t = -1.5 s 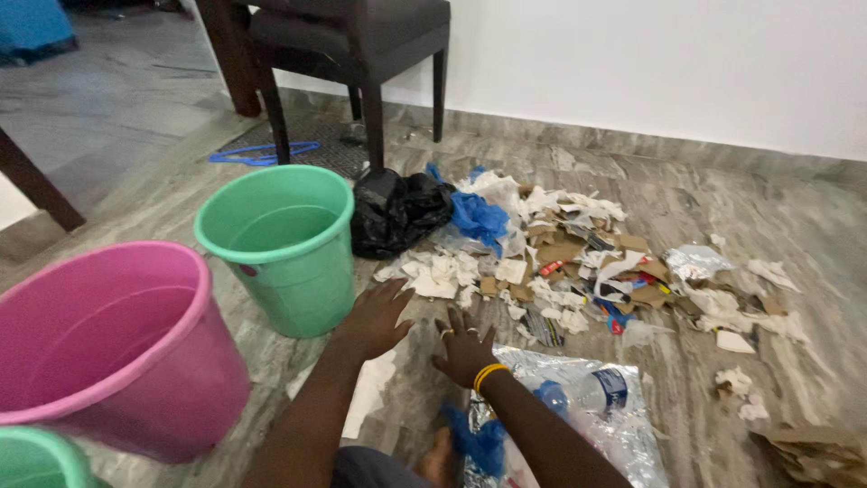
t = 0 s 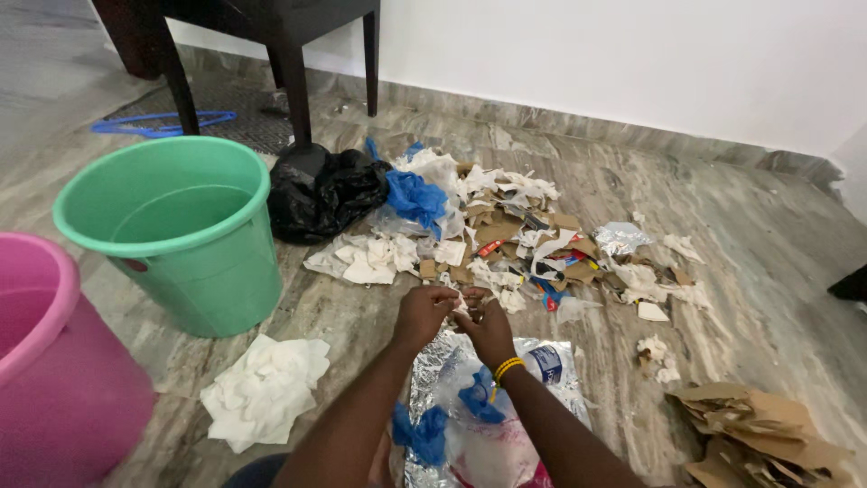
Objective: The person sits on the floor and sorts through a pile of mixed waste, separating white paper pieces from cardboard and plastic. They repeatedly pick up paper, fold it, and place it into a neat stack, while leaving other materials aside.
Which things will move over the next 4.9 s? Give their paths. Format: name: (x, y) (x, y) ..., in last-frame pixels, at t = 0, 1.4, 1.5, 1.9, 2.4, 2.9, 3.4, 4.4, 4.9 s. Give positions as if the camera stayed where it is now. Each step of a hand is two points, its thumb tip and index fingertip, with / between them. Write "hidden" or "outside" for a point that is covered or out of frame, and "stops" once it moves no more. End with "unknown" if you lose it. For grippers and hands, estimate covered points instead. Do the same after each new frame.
white tissue piece: (459, 306) (381, 315) (336, 325) (257, 374) (266, 366) (276, 363) (277, 383) hidden hidden
left hand: (456, 305)/(453, 297) (346, 319)/(360, 310) (296, 332)/(313, 322) (241, 395)/(244, 369) (275, 410)/(258, 370) (279, 410)/(266, 368) (286, 421)/(270, 370) (483, 333)/(486, 297) (477, 334)/(487, 296)
right hand: (454, 313)/(464, 294) (407, 308)/(395, 302) (356, 323)/(345, 317) (269, 382)/(263, 361) (279, 411)/(275, 374) (277, 406)/(281, 363) (289, 420)/(284, 368) (496, 347)/(492, 325) (502, 337)/(500, 335)

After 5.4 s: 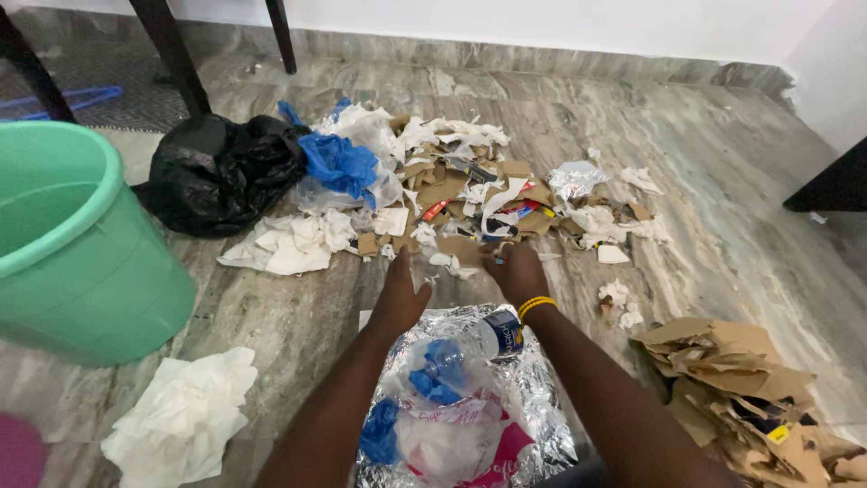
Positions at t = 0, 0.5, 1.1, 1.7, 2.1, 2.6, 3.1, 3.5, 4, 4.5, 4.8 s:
small cardboard piece with striped print: (462, 251) (531, 289) (726, 356) (727, 331) (717, 326) (720, 333) stops
crumpled white paper scrap: (618, 301) (618, 301) (618, 301) (618, 301) (618, 301) (618, 301) (618, 301) (598, 295) (632, 286) (561, 251) (471, 244)
left hand: (429, 285)/(402, 245) (522, 295)/(525, 289) (739, 363)/(723, 358) (742, 382)/(736, 373) (730, 388)/(722, 367) (622, 358)/(630, 329) (605, 324)/(588, 288) (598, 315)/(596, 276) (631, 288)/(631, 273) (543, 250)/(540, 236) (455, 250)/(448, 229)
right hand: (483, 260)/(483, 250) (579, 308)/(567, 292) (836, 376)/(831, 372) (816, 372)/(814, 373) (822, 365)/(807, 354) (702, 319)/(677, 279) (632, 297)/(602, 270) (606, 302)/(605, 285) (634, 288)/(633, 283) (568, 254)/(565, 238) (490, 246)/(488, 228)

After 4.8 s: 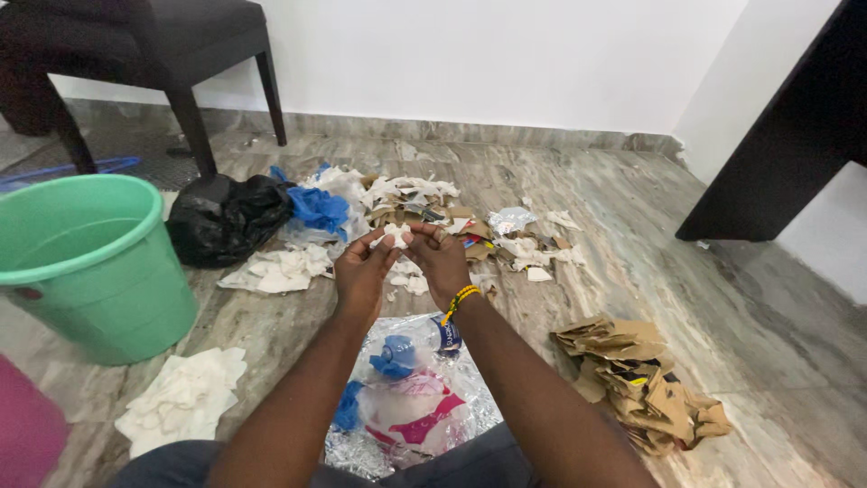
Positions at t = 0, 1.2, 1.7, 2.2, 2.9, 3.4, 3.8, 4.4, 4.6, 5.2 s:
crumpled white paper scrap: (397, 235) (169, 356) (178, 399) hidden hidden hidden hidden hidden hidden hidden
tiny white paper scrap: (367, 290) (367, 290) (367, 290) (367, 290) (367, 290) (367, 290) (367, 290) (366, 286) (365, 284) (379, 271)
left hand: (388, 241)/(385, 230) (159, 365)/(161, 359) (165, 414)/(162, 384) (185, 422)/(156, 393) (189, 435)/(162, 403) (169, 419)/(160, 394) (234, 318)/(235, 296) (365, 301)/(366, 271) (362, 304)/(357, 273) (372, 274)/(375, 269)
right hand: (411, 236)/(411, 228) (164, 362)/(163, 348) (179, 428)/(181, 386) (188, 441)/(181, 389) (188, 446)/(182, 397) (182, 441)/(171, 390) (294, 344)/(267, 318) (381, 299)/(373, 286) (377, 303)/(371, 297) (385, 270)/(386, 270)

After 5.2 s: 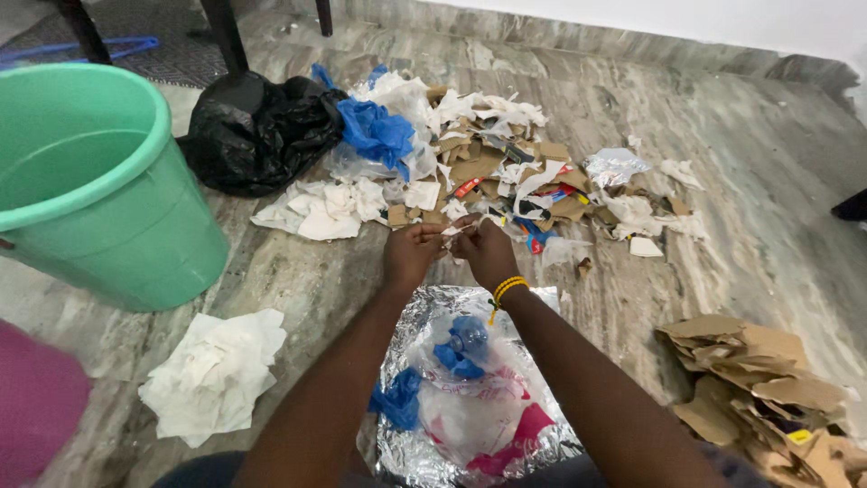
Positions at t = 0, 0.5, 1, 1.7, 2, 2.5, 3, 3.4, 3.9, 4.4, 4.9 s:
tiny white paper scrap: (451, 233) (435, 229) (161, 349) hidden hidden hidden hidden hidden hidden hidden hidden
left hand: (442, 236)/(445, 228) (425, 235)/(423, 230) (166, 349)/(164, 340) (192, 401)/(193, 386) (172, 397)/(178, 389) (160, 377)/(145, 358) (296, 243)/(296, 225) (366, 249)/(363, 224) (361, 242)/(352, 210) (360, 249)/(358, 220) (387, 225)/(356, 193)
right hand: (461, 235)/(462, 233) (440, 241)/(442, 221) (179, 349)/(175, 342) (233, 422)/(203, 379) (235, 426)/(195, 386) (239, 427)/(199, 384) (356, 310)/(335, 271) (392, 266)/(394, 243) (380, 240)/(380, 233) (373, 246)/(375, 238) (407, 205)/(417, 201)

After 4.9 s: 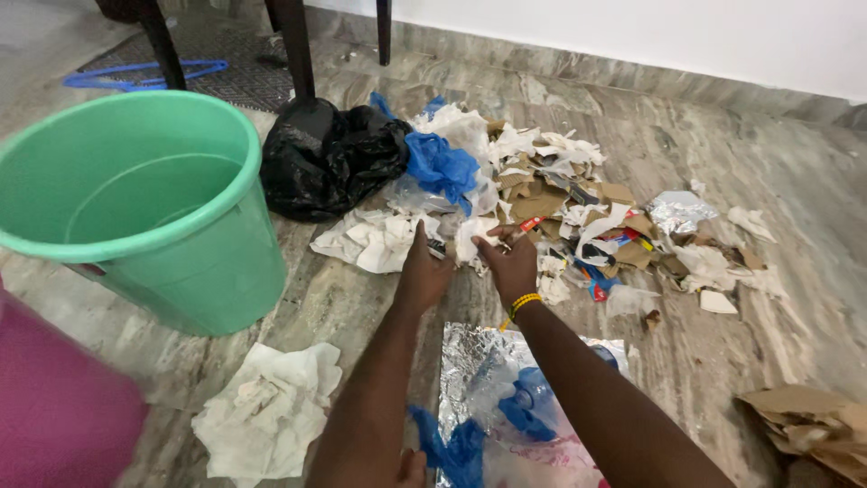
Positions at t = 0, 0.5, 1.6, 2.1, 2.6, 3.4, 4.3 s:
torn white paper piece: (473, 239) (552, 300) (547, 314) (293, 402) (256, 422) (260, 420) (269, 423)
left hand: (452, 259)/(421, 224) (537, 301)/(529, 294) (529, 331)/(530, 310) (267, 412)/(282, 381) (243, 427)/(240, 414) (262, 432)/(258, 418) (270, 434)/(265, 416)
right hand: (476, 241)/(487, 237) (581, 303)/(581, 289) (574, 314)/(563, 297) (322, 398)/(313, 383) (286, 415)/(275, 407) (273, 441)/(279, 413) (288, 438)/(278, 403)

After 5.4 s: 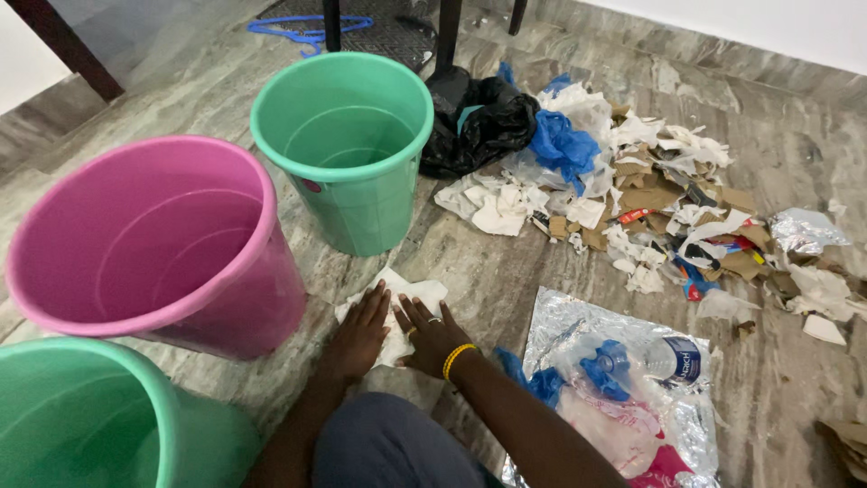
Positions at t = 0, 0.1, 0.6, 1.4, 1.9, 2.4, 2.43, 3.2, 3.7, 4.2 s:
large white paper napkin: (499, 211) (499, 211) (499, 211) (499, 211) (499, 211) (499, 211) (499, 211) (504, 187) (535, 203) (599, 203)
left hand: (384, 332)/(384, 297) (379, 334)/(385, 300) (389, 321)/(383, 274) (458, 261)/(454, 227) (453, 239)/(455, 224) (461, 233)/(459, 219) (462, 233)/(461, 219) (479, 196)/(477, 166) (499, 216)/(508, 187) (528, 213)/(535, 228)
right hand: (397, 367)/(397, 308) (395, 367)/(397, 308) (395, 367)/(397, 310) (492, 288)/(495, 267) (486, 291)/(471, 253) (504, 309)/(487, 274) (504, 308)/(488, 274) (502, 267)/(524, 232) (562, 216)/(591, 195) (590, 226)/(608, 190)

